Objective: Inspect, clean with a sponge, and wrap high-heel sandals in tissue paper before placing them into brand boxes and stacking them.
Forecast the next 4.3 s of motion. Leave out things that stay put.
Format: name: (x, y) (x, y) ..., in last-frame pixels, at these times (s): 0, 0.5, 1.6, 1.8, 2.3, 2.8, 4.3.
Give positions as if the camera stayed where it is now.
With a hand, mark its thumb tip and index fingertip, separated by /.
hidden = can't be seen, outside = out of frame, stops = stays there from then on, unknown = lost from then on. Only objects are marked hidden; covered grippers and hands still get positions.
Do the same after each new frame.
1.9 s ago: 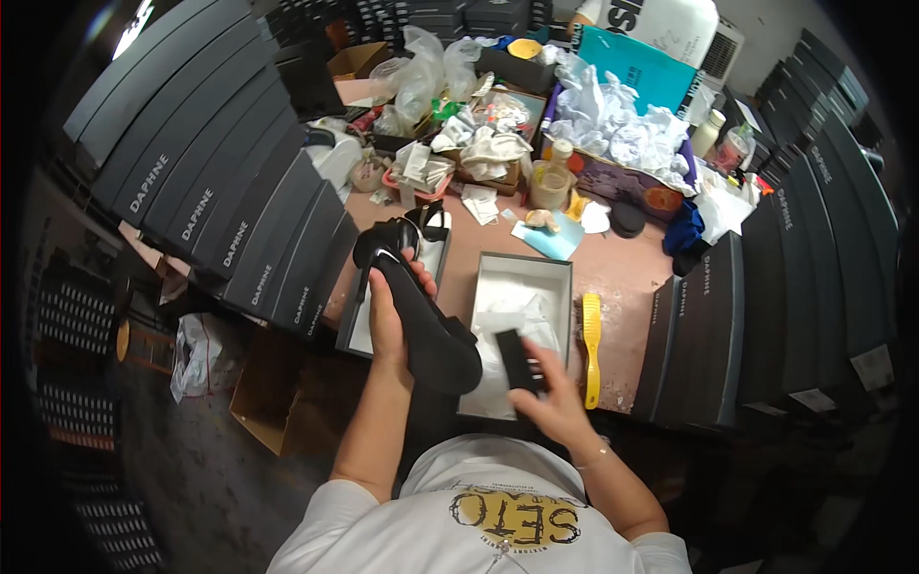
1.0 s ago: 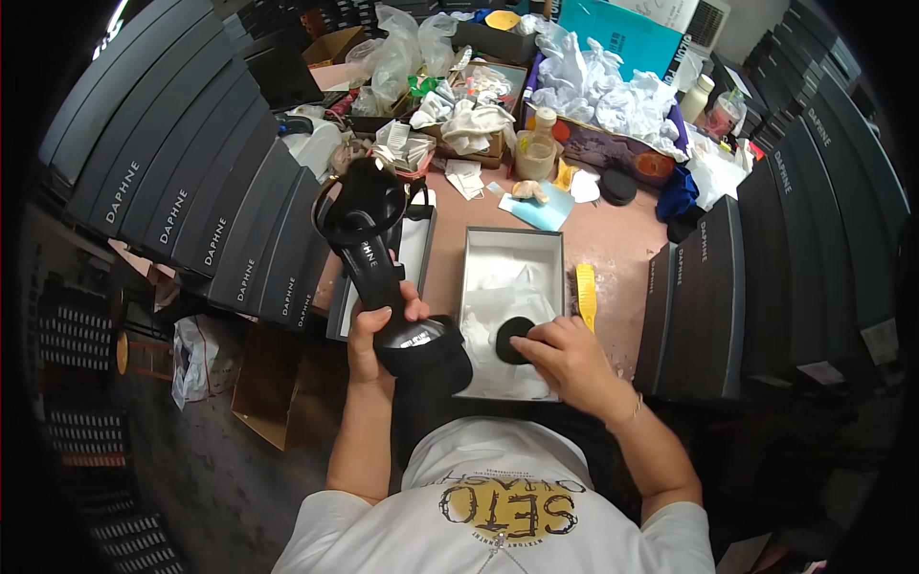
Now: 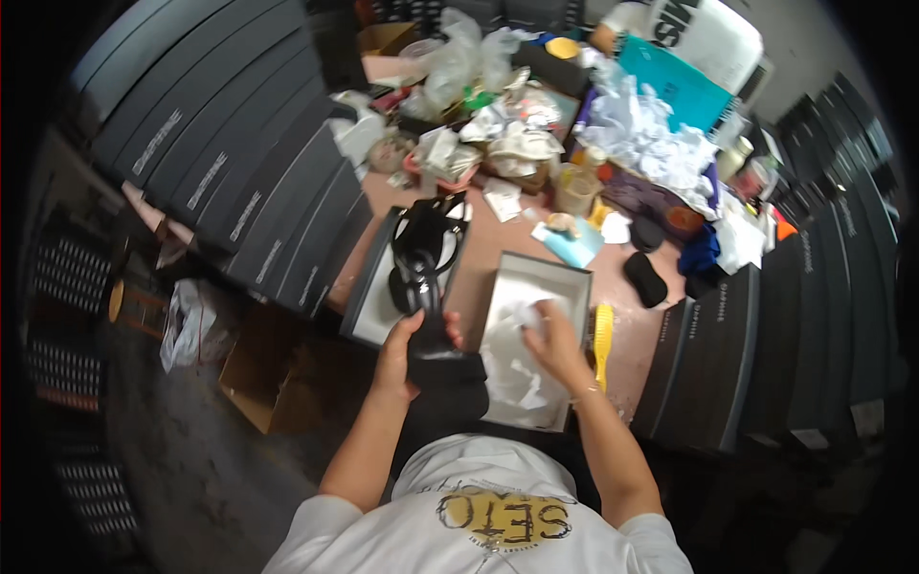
black high-heel sandal: (431, 323) (476, 340) (475, 342) (475, 338) (483, 335) (471, 337) (603, 380)
white foam toe insert: (533, 316) (507, 354) (476, 378) (470, 370) hidden hidden hidden
gray shoe box with white interior: (534, 342) (534, 342) (534, 342) (534, 342) (534, 342) (534, 342) (518, 317)
left hand: (417, 312)/(442, 297) (464, 336)/(482, 329) (471, 340)/(484, 328) (471, 341)/(483, 328) (482, 339)/(493, 326) (470, 348)/(482, 339) (481, 298)/(485, 272)
right hand: (524, 331)/(532, 310) (507, 364)/(521, 322) (490, 406)/(489, 371) (493, 411)/(487, 366) (472, 414)/(474, 377) (442, 416)/(459, 390) (622, 383)/(575, 355)

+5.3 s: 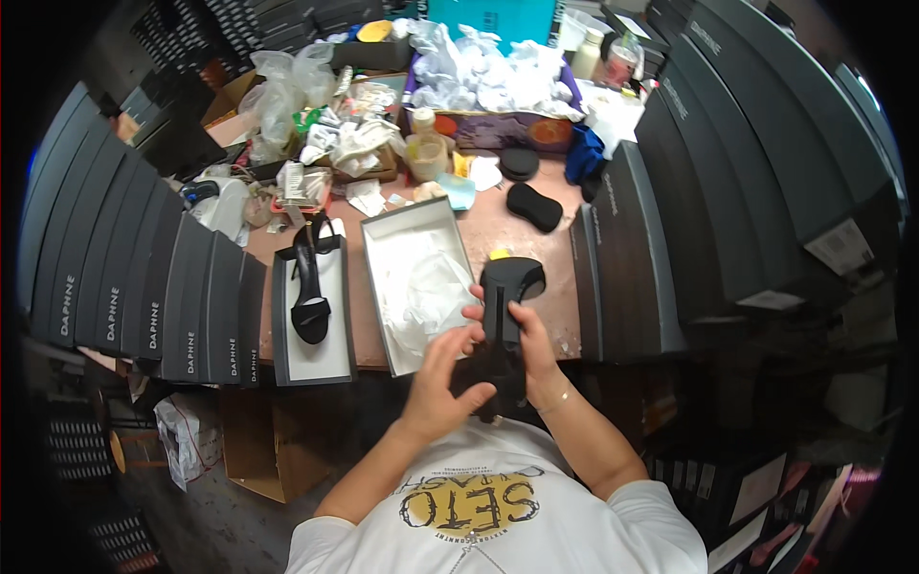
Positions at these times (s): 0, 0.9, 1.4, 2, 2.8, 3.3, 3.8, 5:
black high-heel sandal: (503, 333) (535, 351) (472, 371) (464, 360) (470, 320) hidden hidden hidden
white tissue shoe bag: (428, 298) (289, 226) (420, 238) (433, 296) (460, 304) (539, 305) (527, 303) (527, 303)
white tissue shoe bag: hidden (433, 329) hidden hidden hidden (445, 326) (425, 318) (408, 396)
left hand: (497, 389)/(472, 328) (294, 251)/(283, 219) (409, 283)/(411, 268) (401, 310)/(410, 287) (502, 434)/(522, 421) (434, 307)/(431, 289) (401, 300)/(410, 288) (354, 416)/(342, 379)
right hand: (514, 304)/(476, 289) (531, 415)/(517, 360) (490, 390)/(452, 333) (494, 338)/(448, 360) (445, 294)/(436, 269) (530, 310)/(528, 289) (484, 342)/(499, 286) (313, 286)/(306, 283)

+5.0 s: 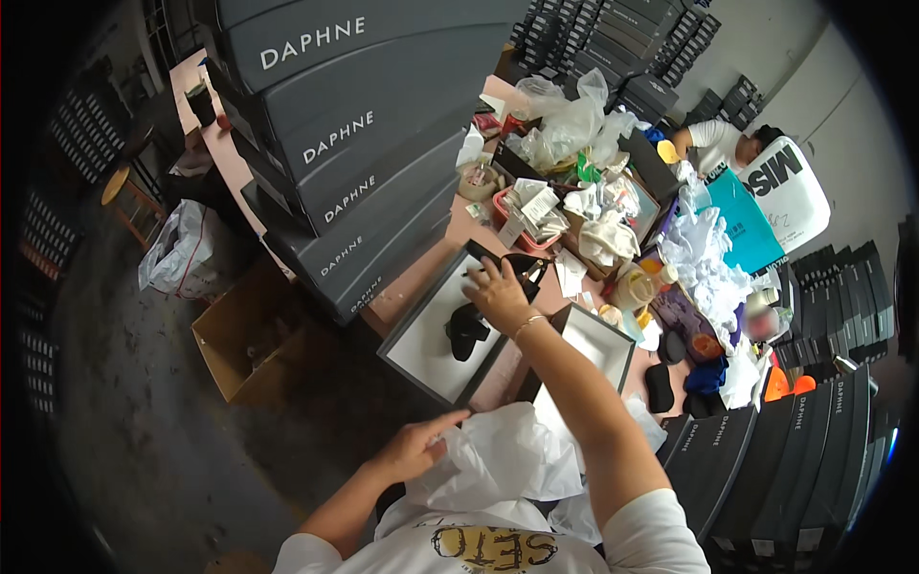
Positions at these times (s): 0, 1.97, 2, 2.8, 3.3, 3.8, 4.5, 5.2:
black high-heel sandal: (485, 304) (613, 480) (601, 480) (563, 412) (535, 379) (520, 427) hidden hidden
white tissue shoe bag: (495, 459) (622, 361) (626, 369) (605, 433) (589, 401) (576, 451) (517, 471) (665, 468)
white foam sheet: hidden hidden hidden hidden hidden hidden (595, 412) (566, 363)
left hand: (442, 446)/(463, 411) (563, 357)/(567, 346) (563, 362)/(566, 351) (529, 482)/(563, 477) (521, 389)/(528, 389) (499, 425)/(499, 406) (407, 421)/(452, 406) (545, 395)/(561, 400)
right hand: (476, 299)/(469, 289) (612, 500)/(572, 477) (602, 498)/(567, 472) (554, 388)/(553, 370) (534, 378)/(532, 363) (564, 446)/(570, 439) (528, 502)/(527, 491) (646, 482)/(643, 466)

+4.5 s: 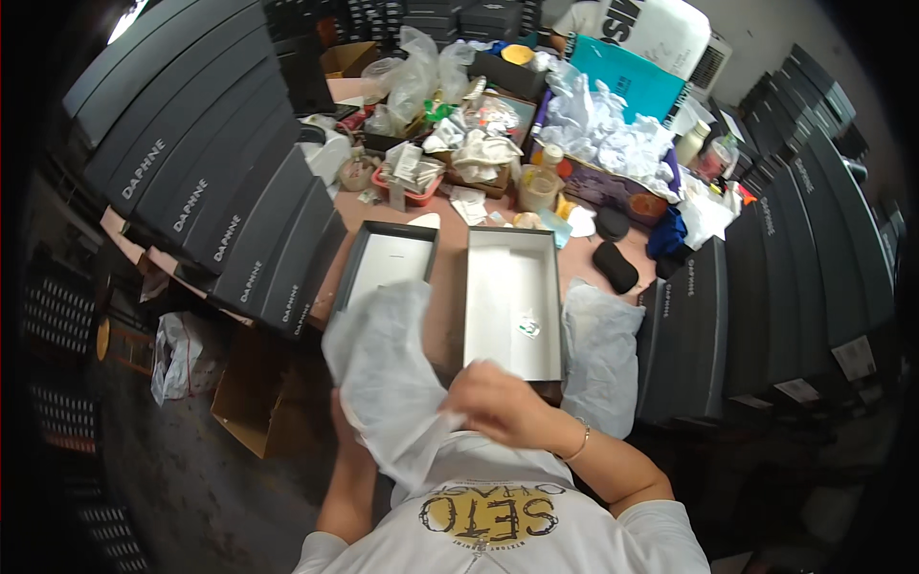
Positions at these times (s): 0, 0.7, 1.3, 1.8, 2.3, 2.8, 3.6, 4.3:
white tissue shoe bag: (600, 356) (600, 356) (600, 356) (600, 356) (600, 356) (600, 356) (594, 341) (509, 411)
white tissue shoe bag: (391, 380) (646, 349) (473, 318) (505, 346) hidden hidden (484, 352) (484, 352)
white foam sheet: (488, 309) (492, 283) (503, 246) (525, 274) (524, 288) (533, 307) (505, 290) (505, 290)
left hand: (342, 381)/(387, 359) (497, 324)/(516, 322) (471, 241)/(473, 229) (487, 276)/(506, 266) (467, 321)/(473, 315) (503, 315)/(512, 301) (573, 325)/(598, 329) (491, 407)/(521, 330)
right hand: (458, 421)/(449, 410) (644, 373)/(638, 357) (483, 320)/(490, 315) (470, 333)/(467, 322) (493, 366)/(499, 353) (588, 460)/(602, 447) (627, 344)/(628, 334) (572, 464)/(568, 408)

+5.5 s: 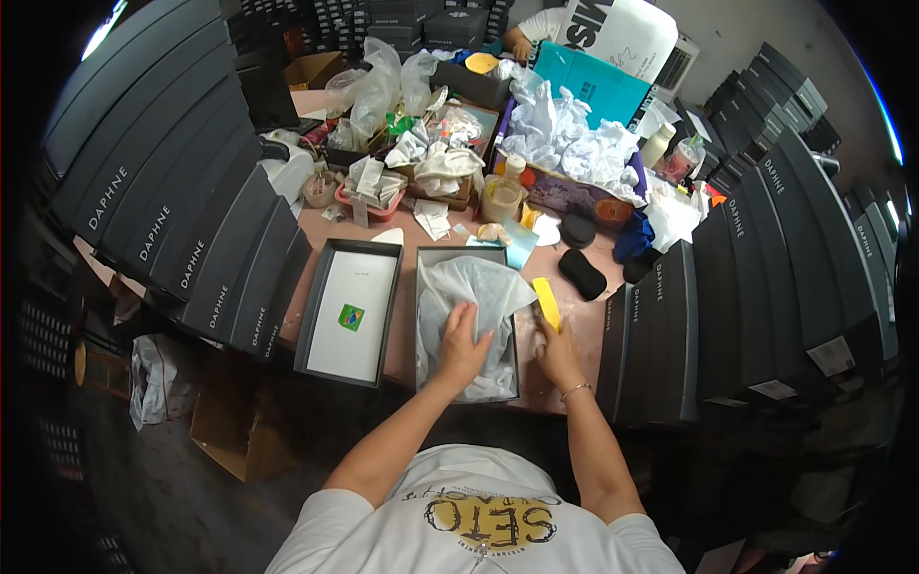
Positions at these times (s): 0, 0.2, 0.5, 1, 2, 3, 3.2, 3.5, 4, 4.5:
white tissue shoe bag: (471, 313) (468, 315) (446, 307) (448, 320) (458, 320) (441, 327) (438, 322) (435, 325) hidden hidden
gray shoe box with white interior: (467, 324) (467, 324) (455, 319) (449, 323) (455, 320) (444, 322) (444, 322) (444, 322) (434, 325) (440, 311)
gray shoe box lid: (350, 310) (350, 310) (350, 310) (350, 310) (350, 310) (348, 316) (339, 309) (326, 290) (433, 312) (439, 288)
left hand: (484, 336)/(471, 307) (480, 348)/(461, 311) (471, 354)/(458, 317) (422, 362)/(389, 332) (427, 369)/(405, 336) (402, 367)/(391, 352) (380, 354)/(371, 344) (328, 376)/(338, 359) (396, 347)/(385, 329) (379, 336)/(415, 323)
right hand: (536, 342)/(540, 320) (497, 318)/(505, 297) (459, 310)/(459, 281) (464, 298)/(452, 271) (471, 295)/(458, 263) (428, 311)/(422, 294) (420, 313)/(409, 302) (423, 314)/(422, 293) (454, 303)/(472, 300) (471, 377)/(499, 306)

